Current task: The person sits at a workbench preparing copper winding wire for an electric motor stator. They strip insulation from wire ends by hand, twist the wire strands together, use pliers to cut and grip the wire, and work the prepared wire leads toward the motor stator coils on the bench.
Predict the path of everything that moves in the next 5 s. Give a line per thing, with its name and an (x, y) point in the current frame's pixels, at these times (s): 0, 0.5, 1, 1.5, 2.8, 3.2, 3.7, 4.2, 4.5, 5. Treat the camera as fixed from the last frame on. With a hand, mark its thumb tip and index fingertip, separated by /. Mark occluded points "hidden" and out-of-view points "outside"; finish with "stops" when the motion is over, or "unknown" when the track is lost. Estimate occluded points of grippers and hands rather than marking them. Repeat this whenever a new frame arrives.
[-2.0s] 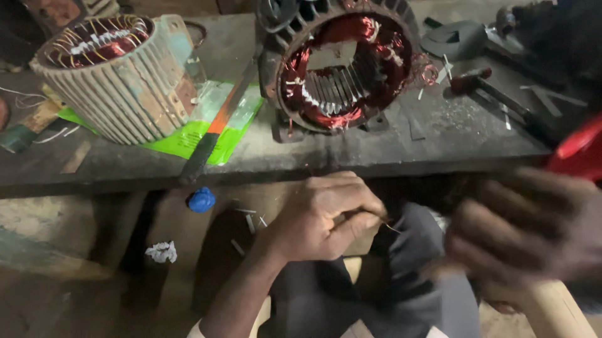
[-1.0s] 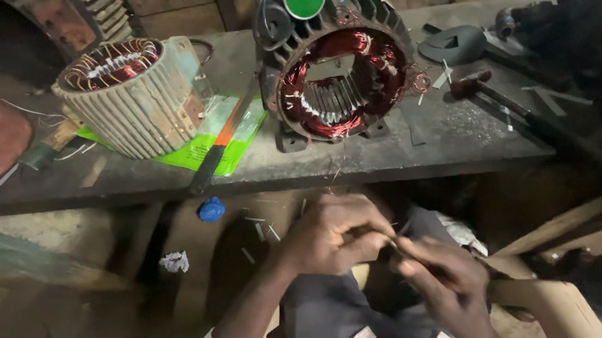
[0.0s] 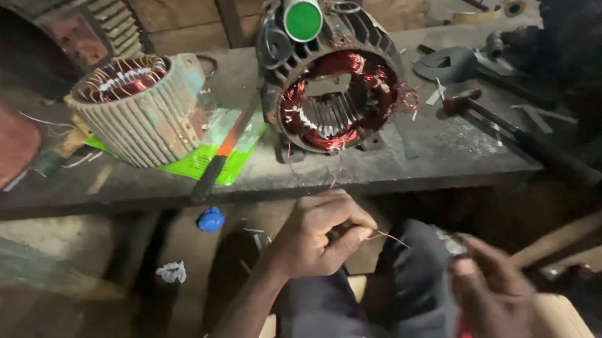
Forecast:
red-handled scissors: (462, 300) (490, 263) (542, 192) (551, 186) (382, 285) (408, 294) (431, 247) (501, 192) (533, 236) (379, 299)
copper wire lead: (388, 236) (380, 235) (377, 233) (383, 243) (409, 231) (408, 227) (395, 230) (380, 220) (351, 200) (394, 219)
left hand: (361, 229)/(362, 228) (352, 223)/(356, 222) (355, 225)/(360, 222) (357, 233)/(359, 230) (384, 222)/(386, 220) (381, 223)/(378, 219) (368, 219)/(367, 215) (361, 215)/(362, 211) (335, 190)/(336, 186) (372, 212)/(371, 208)
right hand: (466, 264)/(468, 241) (442, 281)/(457, 239) (411, 276)/(428, 233) (421, 255)/(420, 240) (399, 227)/(385, 207) (447, 234)/(422, 219) (389, 251)/(407, 216) (380, 258)/(401, 206) (413, 271)/(424, 251) (395, 248)/(387, 217)

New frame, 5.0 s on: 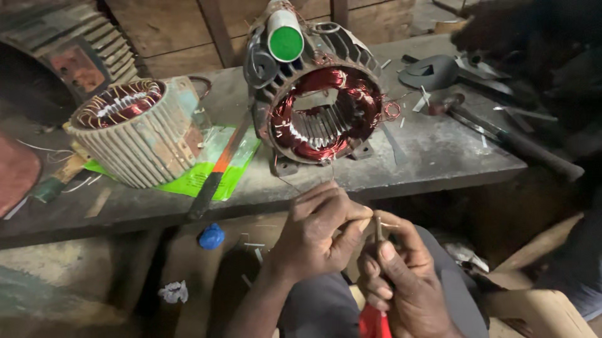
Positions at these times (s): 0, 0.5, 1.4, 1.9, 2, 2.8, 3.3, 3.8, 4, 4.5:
red-handled scissors: (377, 305) (378, 296) (410, 254) (377, 240) (394, 250) (373, 287) (433, 291) (433, 276) (451, 206) (493, 183)
copper wire lead: (386, 224) (385, 227) (368, 220) (365, 232) (386, 246) (387, 223) (373, 216) (348, 213) (366, 221) (318, 187)
left hand: (363, 219)/(361, 215) (363, 220)/(363, 217) (340, 210)/(342, 210) (358, 232)/(364, 229) (370, 239)/(375, 236) (360, 220)/(361, 220) (345, 211)/(344, 211) (323, 209)/(325, 209) (342, 219)/(344, 219) (315, 190)/(319, 192)
right hand: (390, 253)/(381, 223) (384, 245)/(381, 223) (410, 259)/(404, 237) (381, 246)/(378, 227) (402, 257)/(403, 238) (379, 254)/(394, 214) (439, 231)/(439, 207) (444, 230)/(435, 213) (353, 241)/(374, 195) (389, 268)/(404, 255)

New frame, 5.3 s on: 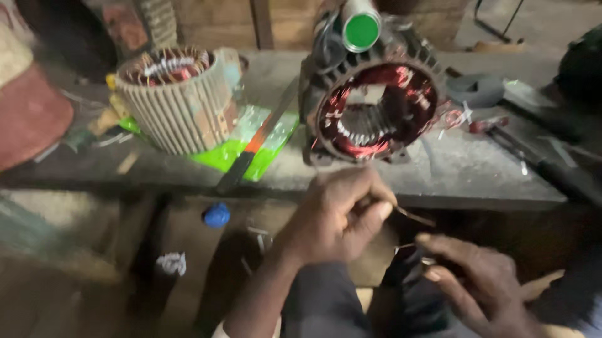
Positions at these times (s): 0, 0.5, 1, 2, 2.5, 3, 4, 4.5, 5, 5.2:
red-handled scissors: (429, 262) (460, 292) (416, 295) (532, 187) (577, 265) outside outside (402, 297) (410, 269) (397, 306)
copper wire lead: (409, 215) (378, 206) (424, 235) (381, 232) (353, 195) (424, 242) (429, 242) (430, 241) (408, 233) (404, 233)
left hand: (379, 205)/(377, 202) (362, 196)/(358, 192) (404, 227)/(404, 223) (366, 229)/(368, 228) (341, 185)/(342, 185) (408, 240)/(404, 228) (417, 246)/(408, 246) (405, 244)/(415, 240) (382, 224)/(386, 221) (389, 222)/(390, 217)
right hand: (427, 275)/(426, 236) (502, 239)/(501, 207) (450, 232)/(425, 223) (399, 241)/(405, 225) (455, 302)/(451, 297) (456, 318)/(438, 315) (436, 311)/(419, 300) (417, 250)/(398, 243) (419, 280)/(410, 251) (389, 258)/(391, 222)

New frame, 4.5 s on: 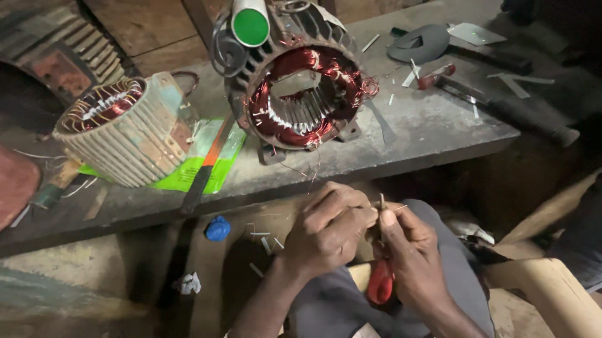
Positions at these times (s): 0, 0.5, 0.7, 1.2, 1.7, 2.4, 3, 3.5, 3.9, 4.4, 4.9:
red-handled scissors: (381, 268) (386, 238) (373, 278) (383, 298) (439, 268) (399, 208) (455, 152) (534, 184) (486, 223) (440, 259) (323, 178)
copper wire lead: (391, 208) (359, 208) (361, 208) (362, 207) (364, 213) (370, 218) (358, 219) (338, 204) (265, 148) (283, 151) (312, 171)
left hand: (363, 218)/(369, 213) (334, 206)/(336, 202) (337, 202)/(338, 197) (340, 206)/(340, 200) (332, 204)/(339, 203) (348, 214)/(348, 209) (342, 214)/(341, 212) (319, 197)/(320, 198) (247, 145)/(249, 141) (266, 149)/(271, 143) (303, 171)/(311, 169)
right hand: (385, 219)/(368, 217) (395, 247)/(383, 221) (357, 234)/(354, 199) (393, 239)/(388, 203) (452, 200)/(453, 184) (372, 234)/(382, 203) (386, 219)/(387, 196) (483, 257)/(474, 255) (450, 240)/(447, 220) (433, 241)/(424, 210) (331, 194)/(323, 159)

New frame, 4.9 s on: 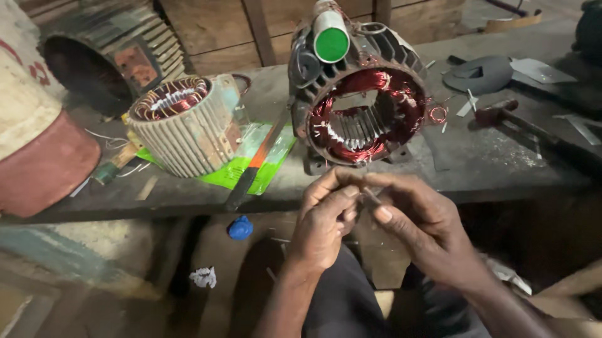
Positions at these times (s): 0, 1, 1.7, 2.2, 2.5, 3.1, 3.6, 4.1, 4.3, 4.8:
red-handled scissors: (373, 198) (473, 270) (446, 308) (445, 278) (548, 193) (502, 181) (554, 181) (582, 188) (533, 131) (454, 131)
copper wire lead: (362, 190) hidden (430, 199) (434, 209) (355, 194) (407, 254) (416, 262) (364, 225) (389, 242) (401, 244)
left hand: (353, 188)/(361, 188) (392, 204)/(402, 202) (401, 209)/(406, 205) (401, 214)/(405, 208) (337, 204)/(345, 204) (386, 249)/(385, 246) (388, 252)/(389, 249) (348, 225)/(352, 222) (361, 237)/(363, 233) (385, 237)/(384, 237)
right hand: (380, 215)/(375, 179) (495, 213)/(494, 167) (473, 233)/(457, 199) (438, 218)/(433, 193) (512, 201)/(508, 178) (411, 261)/(417, 228) (441, 270)/(447, 258) (467, 278)/(467, 245) (455, 208)/(476, 189) (442, 257)/(445, 235)

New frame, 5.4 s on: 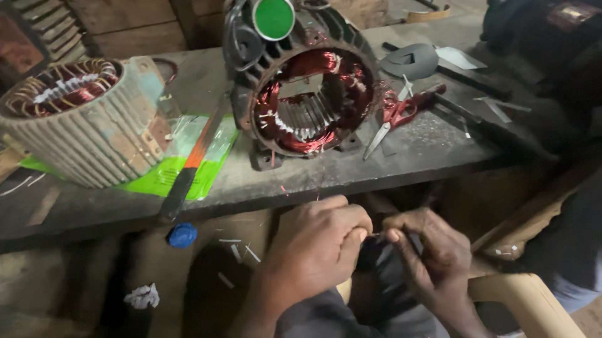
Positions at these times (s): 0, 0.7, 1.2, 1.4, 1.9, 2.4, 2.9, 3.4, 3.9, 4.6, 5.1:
copper wire lead: (376, 234) (383, 194) (386, 206) (384, 201) (398, 204) (400, 201) (389, 208) (393, 204) (394, 203) (395, 206) (387, 192)
copper wire lead: (372, 226) (385, 209) (393, 216) (389, 206) (397, 207) (402, 212) (395, 209) (397, 205) (398, 205) (402, 210) (396, 197)
left hand: (364, 232)/(364, 230) (365, 197)/(364, 193) (375, 201)/(374, 197) (379, 199)/(377, 199) (382, 200)/(380, 201) (387, 200)/(383, 201) (386, 205)/(386, 203) (388, 201)/(385, 201) (384, 200)/(382, 200) (382, 202)/(381, 201) (365, 189)/(366, 187)
right hand: (392, 232)/(394, 227) (392, 227)/(405, 198) (383, 203)/(389, 194) (384, 214)/(394, 199) (393, 222)/(414, 192) (412, 209)/(408, 201) (404, 216)/(400, 213) (398, 206)/(399, 210) (396, 215)/(415, 207) (398, 213)/(414, 211) (417, 244)/(420, 230)

